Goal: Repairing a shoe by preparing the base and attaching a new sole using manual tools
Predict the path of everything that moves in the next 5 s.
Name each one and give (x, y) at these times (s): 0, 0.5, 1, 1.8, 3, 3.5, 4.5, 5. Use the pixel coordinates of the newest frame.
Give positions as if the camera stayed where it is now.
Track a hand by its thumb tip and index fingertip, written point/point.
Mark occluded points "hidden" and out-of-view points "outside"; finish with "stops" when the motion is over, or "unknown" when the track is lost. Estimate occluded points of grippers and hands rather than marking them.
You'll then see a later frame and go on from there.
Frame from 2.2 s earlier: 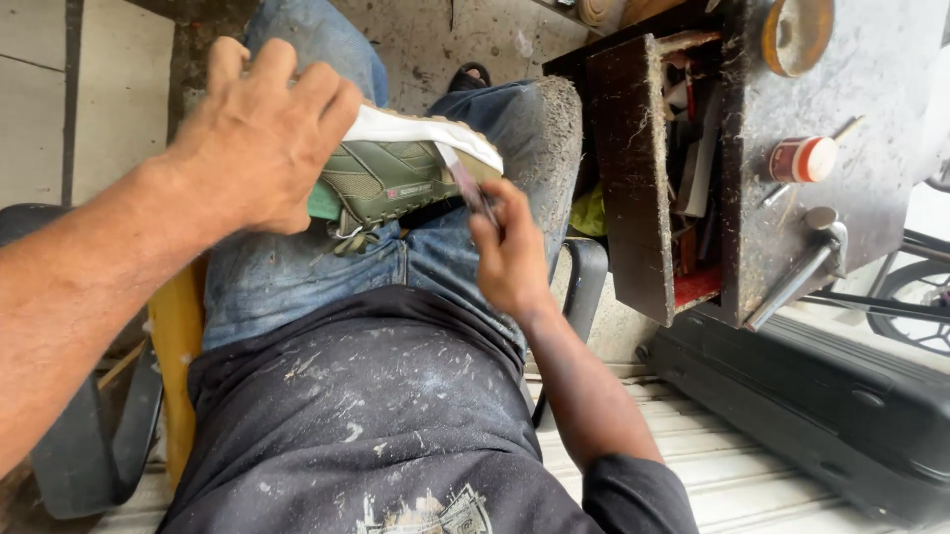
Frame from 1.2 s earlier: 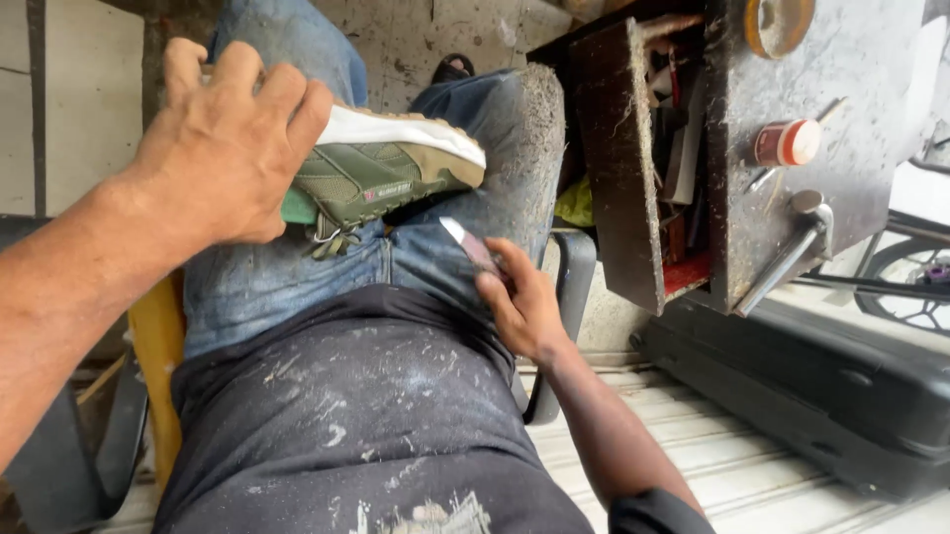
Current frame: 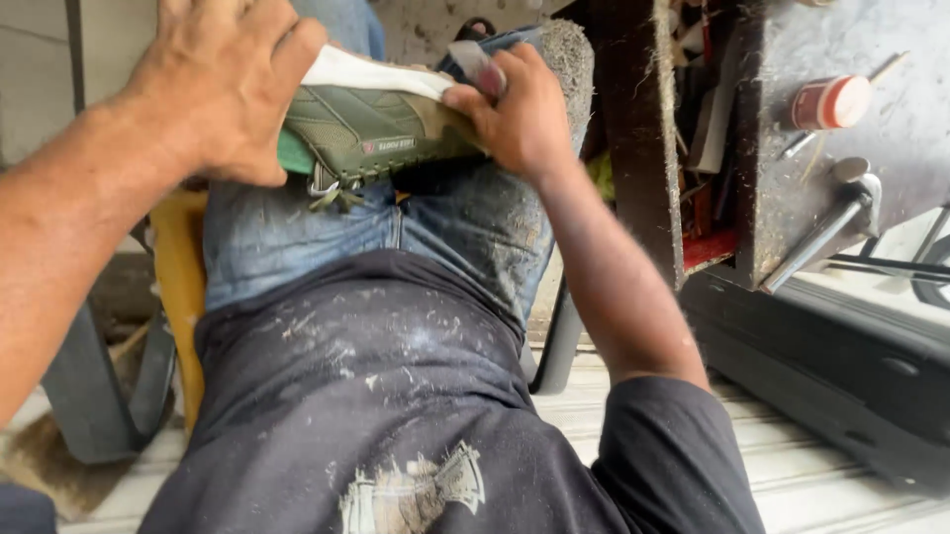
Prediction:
green sneaker with white sole: (364, 114) (456, 117) (431, 124) (444, 118) (371, 100) (383, 103) stops
red-handled knife: (481, 70) (557, 107) (512, 104) (527, 105) (495, 128) (489, 126) (486, 112) (474, 122)
left hand: (281, 177)/(296, 44) (417, 209)/(370, 153) (399, 77)/(411, 41) (436, 112)/(425, 46) (284, 150)/(252, 71) (377, 162)/(351, 37) (374, 151)/(354, 38) (372, 152)/(347, 39)
right hand: (444, 96)/(489, 103) (486, 125)/(529, 136) (454, 129)/(507, 134) (467, 133)/(522, 139) (516, 161)/(510, 116) (512, 161)/(493, 117) (500, 156)/(478, 106) (487, 164)/(477, 121)

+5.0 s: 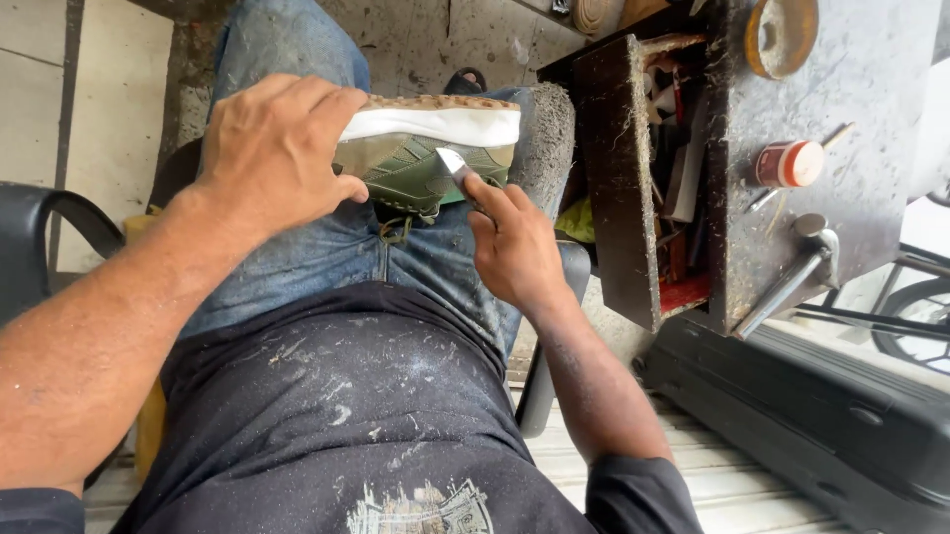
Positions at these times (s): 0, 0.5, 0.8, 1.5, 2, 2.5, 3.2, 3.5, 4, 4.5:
green sneaker with white sole: (383, 151) (373, 148) (379, 149) (377, 152) (376, 152) (379, 156) (402, 160) (410, 155) (358, 151) (354, 146)
red-handled knife: (466, 179) (441, 172) (430, 163) (382, 183) (448, 162) (430, 162) (471, 169) (469, 165) (493, 184) (509, 189)
left hand: (367, 199)/(355, 98) (366, 204)/(356, 106) (362, 216)/(358, 104) (361, 196)/(351, 110) (363, 206)/(367, 100) (362, 208)/(365, 112) (369, 198)/(373, 123) (391, 171)/(386, 114) (441, 205)/(430, 99) (438, 193)/(439, 93)
right hand: (476, 218)/(469, 178) (435, 196)/(429, 156) (429, 187)/(421, 155) (390, 203)/(383, 165) (459, 205)/(451, 167) (435, 198)/(428, 162) (472, 203)/(463, 168) (476, 200)/(469, 168) (496, 203)/(495, 173) (514, 201)/(512, 173)

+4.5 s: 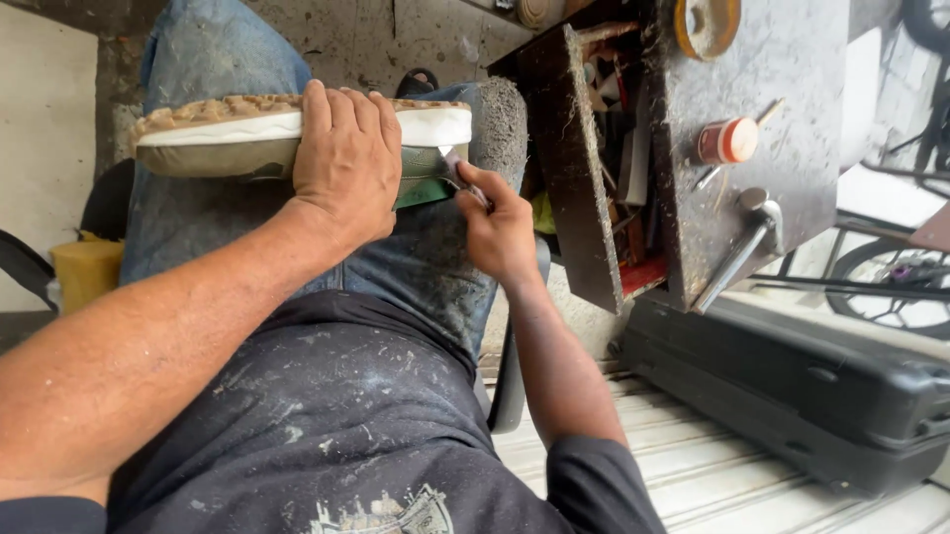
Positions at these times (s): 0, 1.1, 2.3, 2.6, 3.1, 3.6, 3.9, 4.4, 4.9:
green sneaker with white sole: (297, 145) (293, 157) (439, 197) (366, 194) (365, 193) (378, 177) (380, 179) (352, 186) (355, 200)
red-handled knife: (465, 179) (429, 312) (426, 327) stops
left hand: (390, 188)/(380, 85) (392, 250)/(401, 131) (455, 262)/(392, 135) (384, 124)/(379, 45) (388, 133)/(402, 52) (408, 110)/(415, 69) (397, 116)/(414, 86) (353, 136)/(365, 66) (352, 186)/(346, 98)
right hand: (468, 191)/(464, 163) (436, 311)/(493, 236) (487, 164)/(518, 128) (438, 124)/(447, 88) (419, 118)/(430, 82) (424, 137)/(463, 82) (407, 162)/(469, 91) (412, 145)/(445, 103) (419, 139)/(442, 107)

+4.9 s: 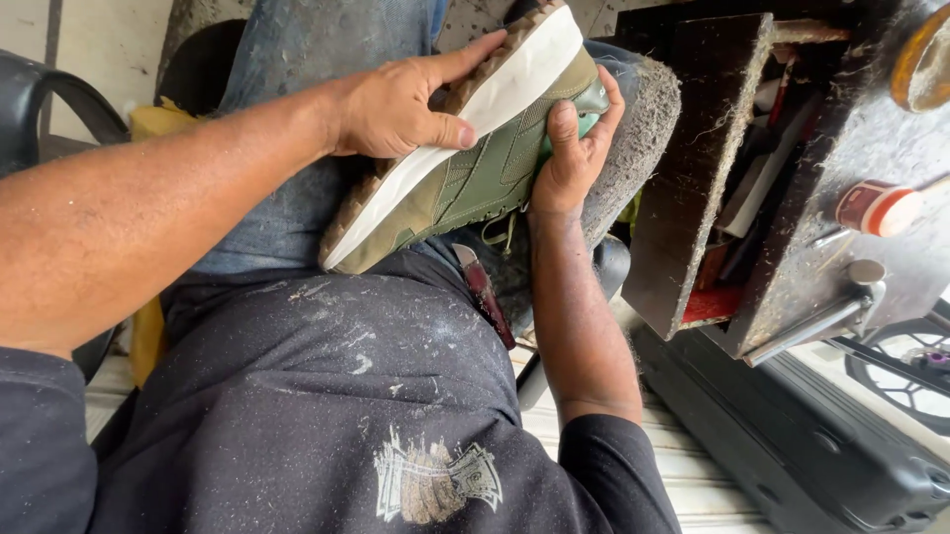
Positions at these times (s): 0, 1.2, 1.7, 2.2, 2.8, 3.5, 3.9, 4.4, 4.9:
green sneaker with white sole: (468, 156) (465, 170) (504, 167) (545, 163) (483, 164) (459, 157) (423, 193) (426, 182) (416, 174)
red-handled knife: (484, 294) (484, 294) (471, 267) (779, 315) (791, 304) stops
steel cobbler's hammer: (828, 314) (828, 314) (828, 314) (828, 314) (884, 366) (609, 354) (545, 262) (539, 241) (548, 215)
left hand: (472, 142)/(497, 33) (534, 104)/(513, 54) unknown
right hand: (564, 111)/(597, 74) (543, 123)/(597, 82) (463, 300)/(472, 260) (799, 292)/(802, 295) (874, 360)/(905, 365) (625, 332)/(632, 289) (590, 232)/(582, 197) (564, 205)/(563, 179) (587, 173)/(585, 152)

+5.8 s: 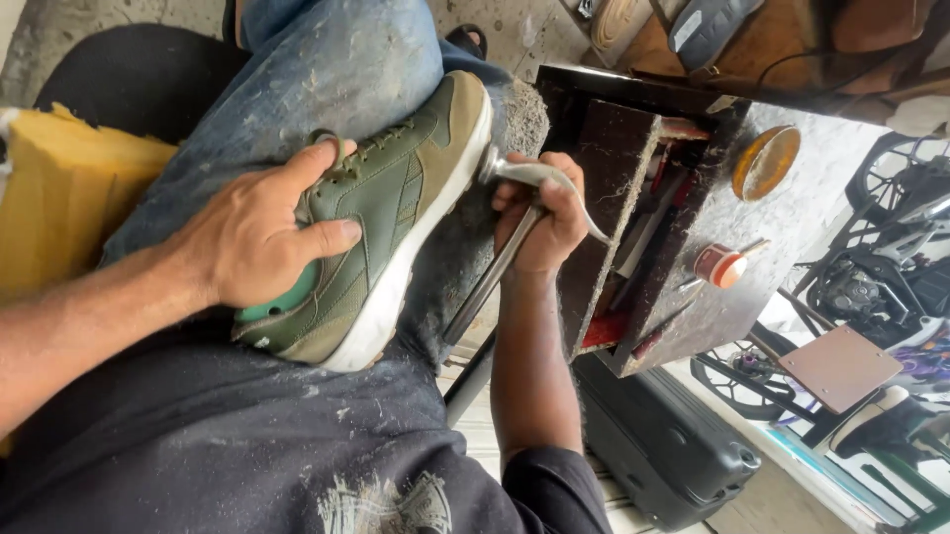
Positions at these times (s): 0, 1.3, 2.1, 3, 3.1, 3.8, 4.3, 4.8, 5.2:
green sneaker with white sole: (374, 223) (388, 213) (388, 223) (396, 222) (394, 223) (391, 216) (390, 207) (393, 205) (399, 203)
steel cobbler's hammer: (517, 234) (512, 264) (480, 320) (461, 380) (443, 404) (420, 413) (451, 358) (479, 289) (516, 247)
left hand: (352, 227)/(342, 139) (363, 220)/(354, 132) (368, 225)/(364, 143) (397, 212)/(377, 134) (399, 211)/(376, 155) (394, 207)/(377, 136) (381, 204)/(355, 122) (384, 209)/(364, 126) (381, 211)/(361, 129)
right hand: (548, 182)/(545, 162) (502, 265)/(505, 235) (486, 297)/(481, 270) (456, 351)/(462, 319) (425, 370)/(424, 345) (401, 382)/(408, 355) (429, 321)/(435, 299) (481, 245)/(487, 234) (508, 201)/(516, 192)

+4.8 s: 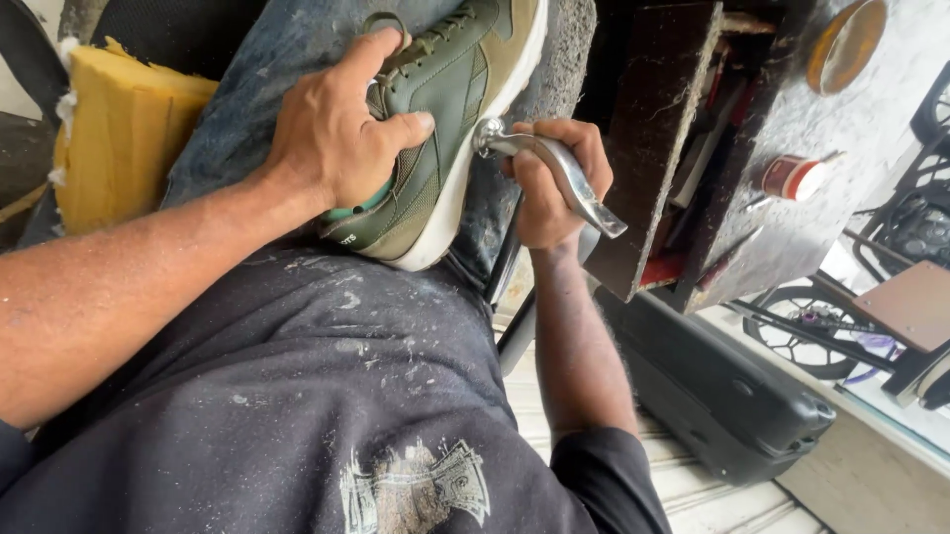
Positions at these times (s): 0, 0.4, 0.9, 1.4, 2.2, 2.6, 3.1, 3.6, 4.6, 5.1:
green sneaker with white sole: (435, 119) (441, 116) (435, 111) (437, 130) (469, 94) (470, 76) (466, 68) (480, 73) (500, 68) (505, 58)
steel cobbler's hammer: (534, 185) (568, 135) (598, 95) (496, 308) (554, 243) (561, 204) (553, 173) (547, 165) (601, 231) (614, 176)
left hand: (427, 120)/(400, 34) (425, 121)/(398, 39) (417, 119)/(393, 34) (439, 105)/(390, 82) (388, 207)/(450, 104) (430, 134)/(468, 132) (429, 138)/(462, 136) (428, 144)/(464, 142) (464, 153)/(527, 114) (450, 149)/(526, 112)
right hand: (531, 148)/(536, 132) (557, 94)/(566, 81) (596, 51)/(599, 34) (467, 280)/(474, 265) (533, 221)/(543, 205) (557, 146)/(551, 136) (543, 116)/(545, 107) (550, 109)/(552, 96) (580, 215)/(592, 193) (604, 119)/(610, 97)

